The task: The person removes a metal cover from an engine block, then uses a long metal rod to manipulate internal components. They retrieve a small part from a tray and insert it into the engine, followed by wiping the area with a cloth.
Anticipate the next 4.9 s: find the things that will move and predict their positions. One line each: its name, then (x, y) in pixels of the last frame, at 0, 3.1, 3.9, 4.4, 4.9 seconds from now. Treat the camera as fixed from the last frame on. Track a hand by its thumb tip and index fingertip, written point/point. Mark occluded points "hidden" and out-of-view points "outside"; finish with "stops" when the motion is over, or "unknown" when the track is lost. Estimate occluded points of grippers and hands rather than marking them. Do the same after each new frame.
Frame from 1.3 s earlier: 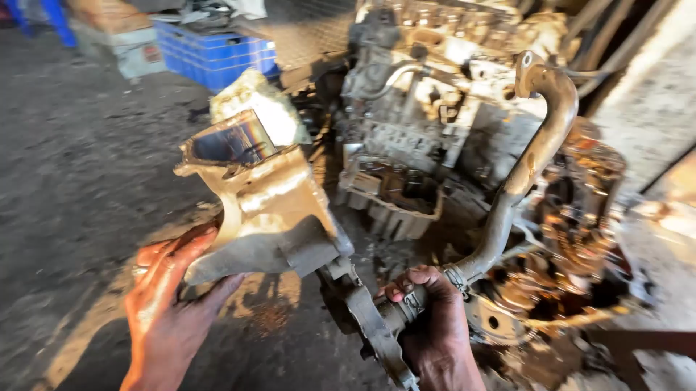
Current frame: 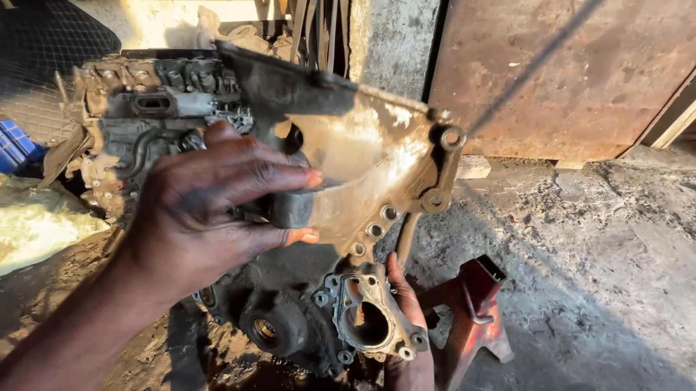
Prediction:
metal engine timing cover: (321, 223) (339, 173) (328, 161) (331, 218) (337, 229)
left hand: (304, 232)/(308, 185) (360, 145)/(356, 133) (358, 139)/(355, 119) (290, 210)/(259, 224) (303, 273)/(265, 264)
right hand: (391, 255)/(373, 269) (412, 202)/(406, 193) (403, 183)/(394, 167) (411, 292)/(399, 260) (416, 302)/(400, 265)

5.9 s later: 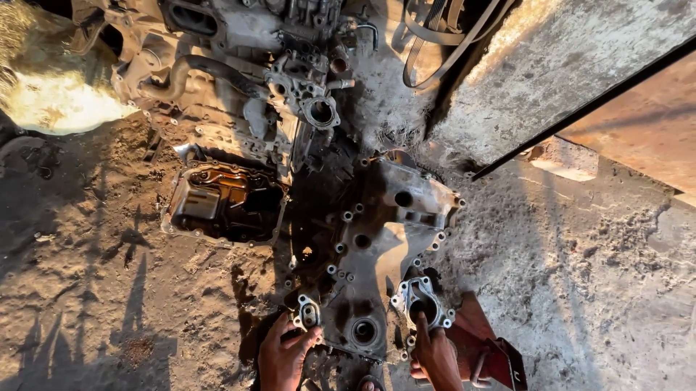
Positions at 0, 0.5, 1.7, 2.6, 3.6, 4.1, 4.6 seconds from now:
metal engine timing cover: (378, 256) (379, 256) (387, 268) stops
left hand: (314, 332)/(282, 314) (318, 327)/(298, 310) (327, 352)/(334, 347) (330, 340)/(358, 342) (325, 349)/(327, 339) (335, 347)/(347, 353) (335, 349)/(343, 345)
right hand: (420, 314)/(417, 341) (426, 317)/(423, 337) (365, 372)/(369, 345) (348, 344)/(355, 337) (430, 369)/(423, 363) (408, 339)/(405, 347) (406, 343)/(417, 344)

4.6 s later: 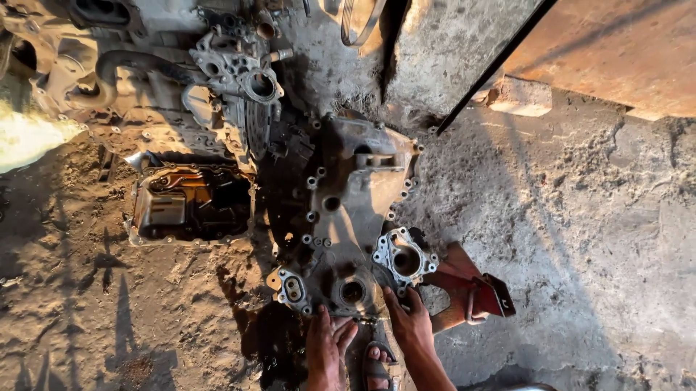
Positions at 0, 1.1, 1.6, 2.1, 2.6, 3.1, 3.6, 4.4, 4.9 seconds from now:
left hand: (319, 309)/(329, 305) (321, 304)/(336, 301) (318, 308)/(333, 311) (317, 307)/(336, 310) (316, 308)/(339, 314) (316, 304)/(341, 317) (291, 295)/(283, 314) (299, 285)/(291, 276) (299, 283)/(278, 283)
right hand: (386, 287)/(400, 289) (329, 316)/(343, 290) (354, 321)/(347, 295) (390, 301)/(354, 295) (391, 305)/(401, 292) (384, 298)/(405, 289) (379, 301)/(396, 297) stops

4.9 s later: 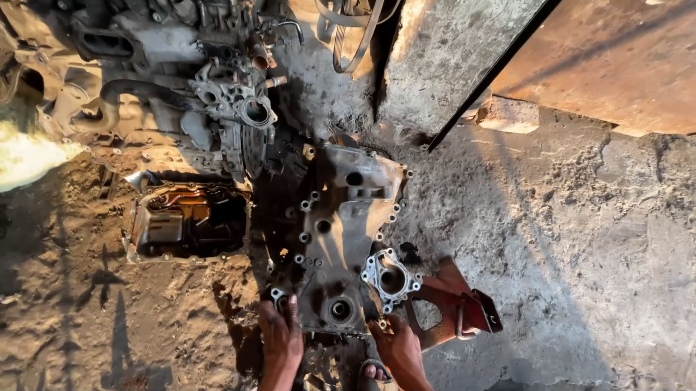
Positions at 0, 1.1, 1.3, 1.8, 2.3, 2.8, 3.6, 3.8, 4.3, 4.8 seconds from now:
left hand: (290, 304)/(270, 304) (289, 299)/(267, 302) (286, 302)/(265, 299) (287, 301)/(276, 308) (289, 301)/(267, 303) (297, 293)/(282, 279) (284, 295)/(287, 281) (285, 291)/(282, 281) (300, 312)/(261, 314) (289, 323)/(266, 315)
right hand: (368, 321)/(382, 318) (358, 209)/(373, 190) (361, 210)/(375, 193) (364, 207)/(375, 190) (395, 240)/(412, 223) (402, 263)/(400, 275) (395, 257)/(392, 276) (396, 263)/(394, 265) (352, 326)/(352, 311) (340, 335)/(340, 326)

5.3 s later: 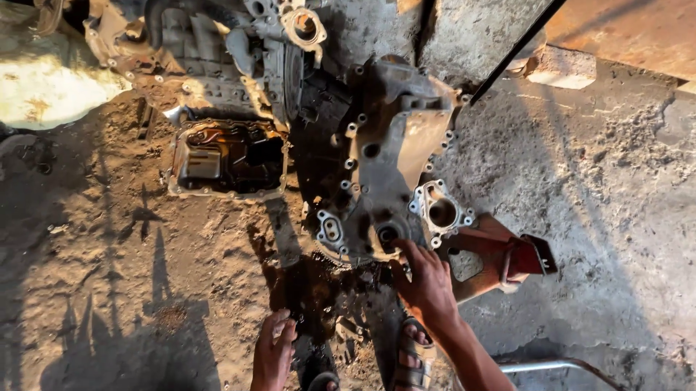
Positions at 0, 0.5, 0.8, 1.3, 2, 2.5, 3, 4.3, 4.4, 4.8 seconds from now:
left hand: (289, 320)/(288, 310) outside outside outside outside outside outside outside outside outside
right hand: (392, 263)/(391, 242) (383, 284)/(392, 248) (370, 339)/(376, 301) outside outside outside outside outside outside outside

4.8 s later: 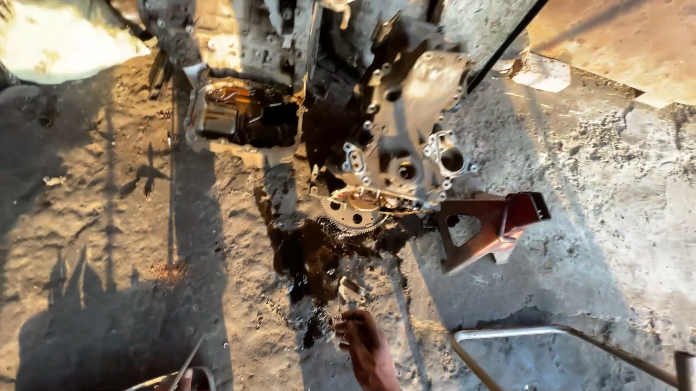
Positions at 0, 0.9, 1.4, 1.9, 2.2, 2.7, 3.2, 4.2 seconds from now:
metal T-handle socket wrench: (187, 365) (354, 225) (370, 218) (367, 226) (366, 224) (364, 220) (356, 212) (358, 193)
small dark screwdriver: (357, 323) (473, 168) (453, 165) (453, 155) (451, 155) (444, 158) (454, 157) hidden
left hand: (202, 358)/(214, 362) (385, 190)/(378, 208) (388, 179)/(399, 194) (376, 181)/(382, 192) (372, 179)/(377, 190) (378, 179)/(384, 193) (369, 173)/(364, 183) (385, 149)/(351, 160)
right hand: (349, 326)/(341, 322) (472, 166)/(472, 164) (439, 156)/(434, 153) (440, 150)/(435, 147) (438, 150)/(432, 147) (434, 152)/(427, 151) (442, 151)/(435, 147) (447, 134)/(453, 137)

